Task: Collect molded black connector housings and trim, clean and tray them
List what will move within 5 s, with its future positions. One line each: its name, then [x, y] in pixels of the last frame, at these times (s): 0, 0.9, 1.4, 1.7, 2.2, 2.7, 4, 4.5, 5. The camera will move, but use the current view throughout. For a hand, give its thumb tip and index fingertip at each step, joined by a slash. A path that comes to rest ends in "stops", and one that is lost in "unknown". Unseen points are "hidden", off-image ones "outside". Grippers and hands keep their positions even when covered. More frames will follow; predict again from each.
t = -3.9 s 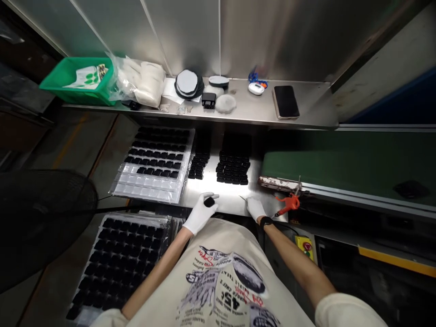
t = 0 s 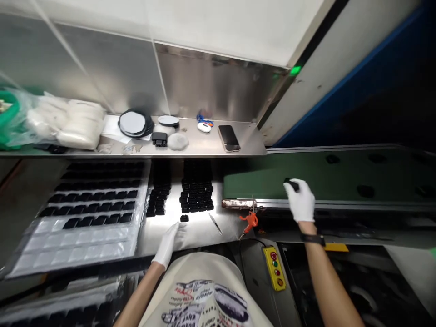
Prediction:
black connector housing: [293, 184] [189, 237] [195, 236] [201, 228] [193, 217] stops
black connector housing: [366, 191] [366, 191] [366, 191] [366, 191] [366, 191] [366, 191] hidden [246, 218] hidden
left hand: [180, 222]/[184, 225] [191, 228]/[196, 231] [200, 240]/[201, 235] [204, 232]/[202, 229] [193, 221]/[190, 220] [195, 219]/[190, 222] [193, 235]/[189, 237] [211, 220]/[218, 221] [193, 237]/[194, 239]
right hand: [283, 186]/[284, 184] [189, 245]/[184, 231] [195, 242]/[192, 236] unknown

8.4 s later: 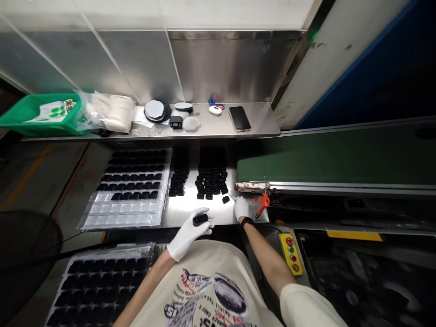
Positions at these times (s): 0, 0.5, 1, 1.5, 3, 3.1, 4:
white-handled trimming knife: [233, 205] [232, 208] [209, 231] [207, 235] [208, 230] [209, 229] [241, 201]
black connector housing: [200, 219] [176, 227] [173, 243] [167, 255] [173, 246] [175, 245] [217, 204]
left hand: [210, 221]/[208, 210] [197, 232]/[200, 222] [196, 253]/[201, 236] [195, 262]/[199, 245] [202, 247]/[201, 233] [203, 246]/[201, 232] [220, 199]/[222, 204]

